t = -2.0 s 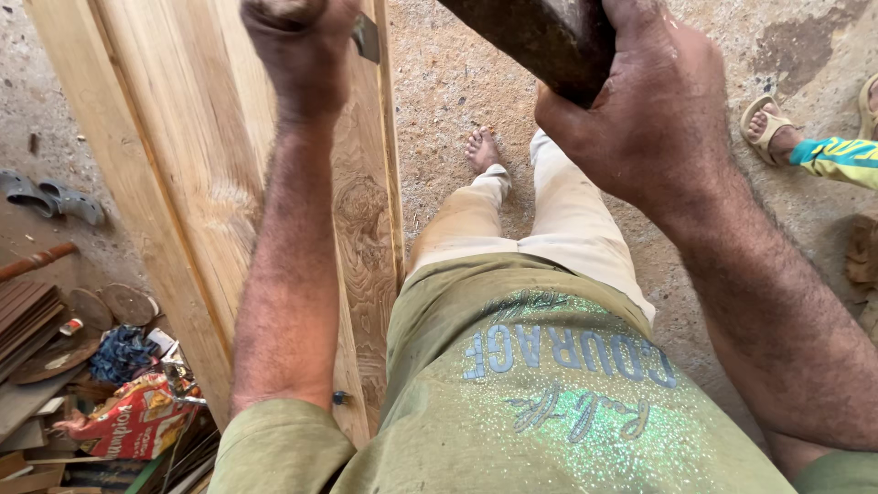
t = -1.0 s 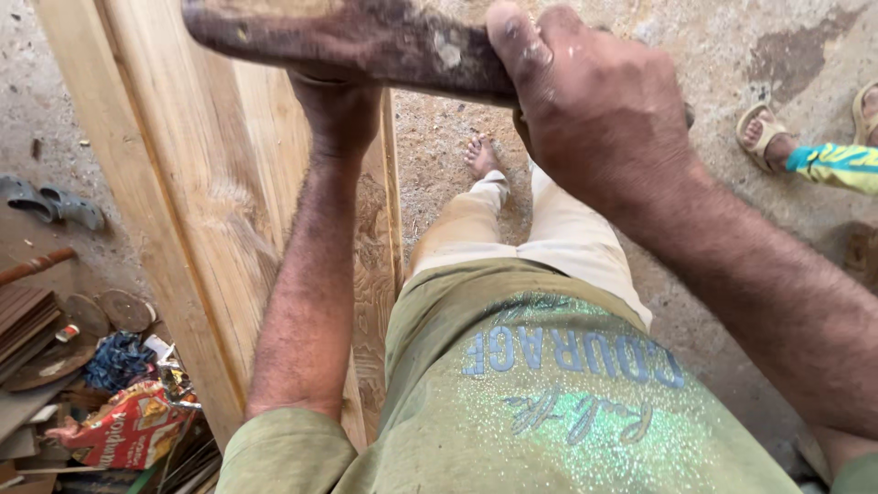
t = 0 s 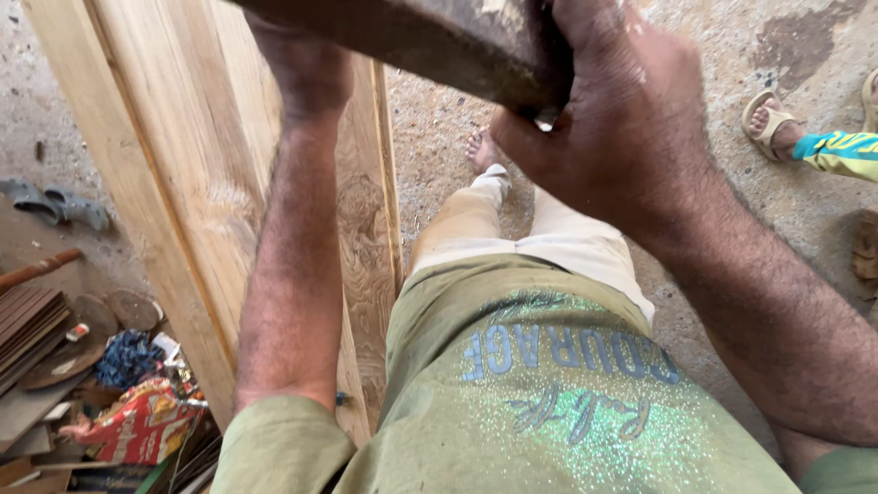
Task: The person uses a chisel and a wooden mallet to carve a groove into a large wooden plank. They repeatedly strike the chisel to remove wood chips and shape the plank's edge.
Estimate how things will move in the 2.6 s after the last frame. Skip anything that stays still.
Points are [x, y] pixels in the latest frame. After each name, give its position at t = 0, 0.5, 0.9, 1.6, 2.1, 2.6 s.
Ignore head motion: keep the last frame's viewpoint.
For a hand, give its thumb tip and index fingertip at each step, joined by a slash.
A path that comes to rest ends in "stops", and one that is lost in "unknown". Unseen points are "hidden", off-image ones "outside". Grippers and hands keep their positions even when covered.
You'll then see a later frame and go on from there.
wooden-handled chisel: [290, 24] [280, 38] [286, 26] [296, 3] [303, 36] [298, 30]
dark wooden club mallet: [425, 34] [399, 25] [345, 31] [502, 30] [420, 21] [428, 27]
left hand: outside/[343, 0] [337, 4]/[328, 19] [336, 29]/[334, 47] outside/[288, 12] [356, 2]/[351, 17] [350, 14]/[321, 2]
right hand: [524, 98]/[545, 8] [517, 91]/outside [502, 75]/[504, 18] [561, 94]/[579, 8] [528, 88]/outside [513, 92]/outside

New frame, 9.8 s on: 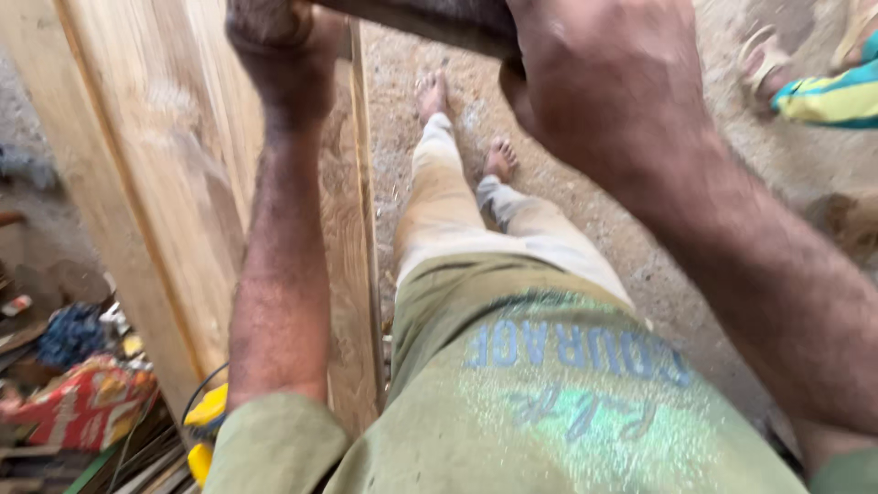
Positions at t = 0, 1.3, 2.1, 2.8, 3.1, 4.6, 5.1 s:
wooden-handled chisel: [274, 22] [280, 53] [285, 87] outside hidden [452, 17] outside
dark wooden club mallet: hidden [381, 26] [204, 32] [221, 51] stops
left hand: [328, 4]/[309, 32] [347, 24]/[324, 19] [412, 152]/[386, 139] [306, 147]/[278, 133] [307, 144]/[280, 130] stops

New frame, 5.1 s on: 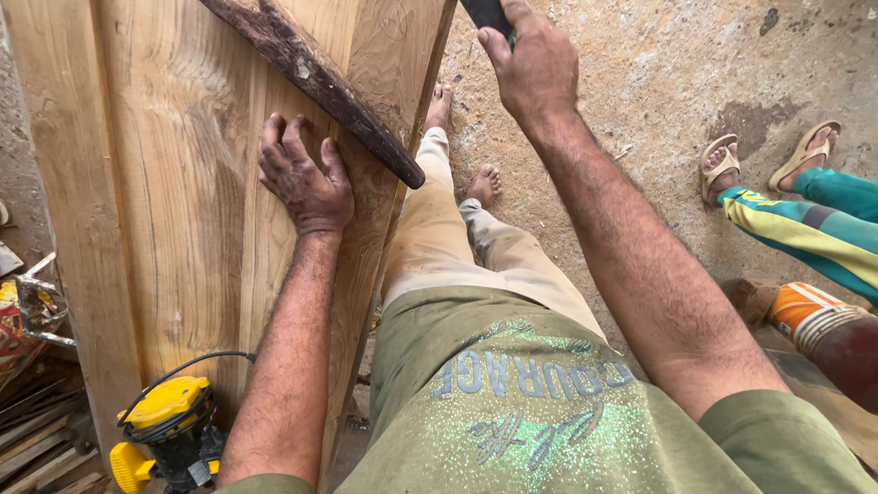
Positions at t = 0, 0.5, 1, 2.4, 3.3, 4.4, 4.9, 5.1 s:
wooden-handled chisel: [510, 38] [502, 136] [523, 87] [534, 67] [506, 82] hidden [630, 155] [654, 127]
left hand: [328, 142]/[296, 117] [327, 140]/[297, 116] [328, 143]/[296, 119] [332, 147]/[300, 123] [329, 144]/[298, 119] [340, 116]/[306, 102] [316, 142]/[285, 124] unknown
right hand: [484, 35]/[509, 7] [462, 120]/[470, 71] [469, 96]/[471, 37] [480, 74]/[478, 22] [483, 37]/[481, 62] [636, 222]/[656, 232] [603, 133]/[611, 155] unknown

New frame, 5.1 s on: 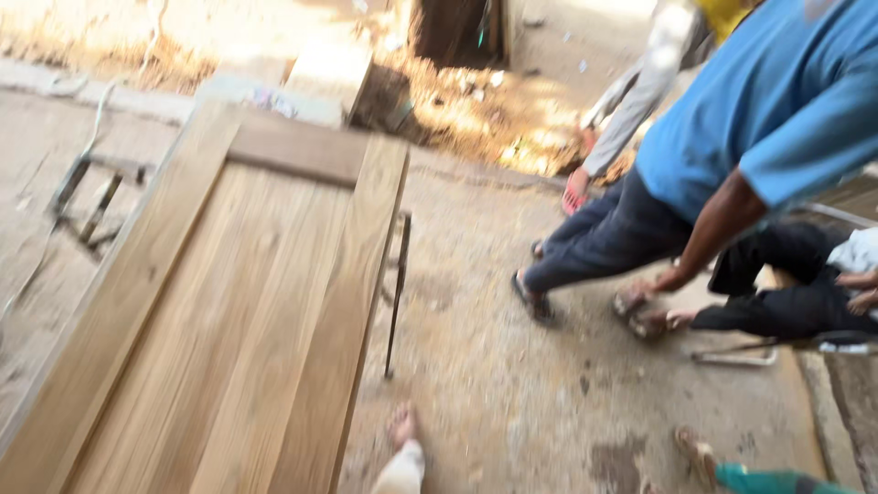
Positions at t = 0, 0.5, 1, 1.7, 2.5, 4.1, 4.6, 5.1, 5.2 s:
wooden-handled chisel: outside [543, 449] [538, 429] outside outside outside outside outside outside

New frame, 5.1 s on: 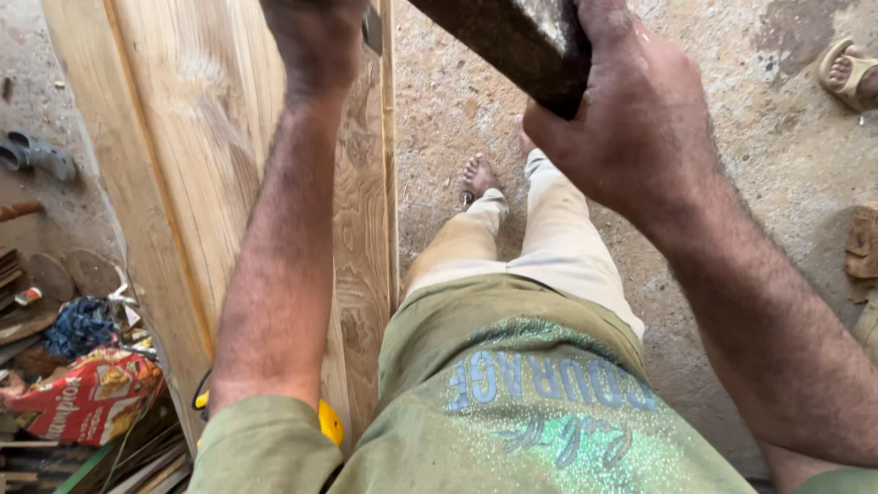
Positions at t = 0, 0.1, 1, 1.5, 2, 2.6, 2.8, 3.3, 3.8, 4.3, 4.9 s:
wooden-handled chisel: [357, 19] [334, 18] [329, 44] [325, 60] [507, 89] [472, 51] [472, 49] [481, 30] [475, 30] [492, 153] [310, 114]
dark wooden club mallet: [508, 38] [523, 41] [439, 45] [433, 58] [627, 65] [717, 92] [614, 103] [652, 107] [608, 73] [630, 113] [590, 121]
left hand: outside/[337, 5] outside/[342, 32] [375, 16]/[380, 28] [369, 58]/[369, 51] [572, 80]/[569, 59] [545, 33]/[541, 13] [541, 36]/[532, 16] [553, 14]/outside [543, 11]/[532, 5] [561, 146]/[554, 129] [337, 91]/[308, 88]
right hand: [547, 93]/[568, 7] [540, 84]/outside [523, 78]/[527, 10] [520, 104]/[538, 37] [628, 182]/[672, 119] [650, 195]/[701, 154] [587, 202]/[628, 156] [611, 206]/[661, 164] [590, 184]/[636, 136] [604, 213]/[657, 170] [566, 218]/[607, 160]

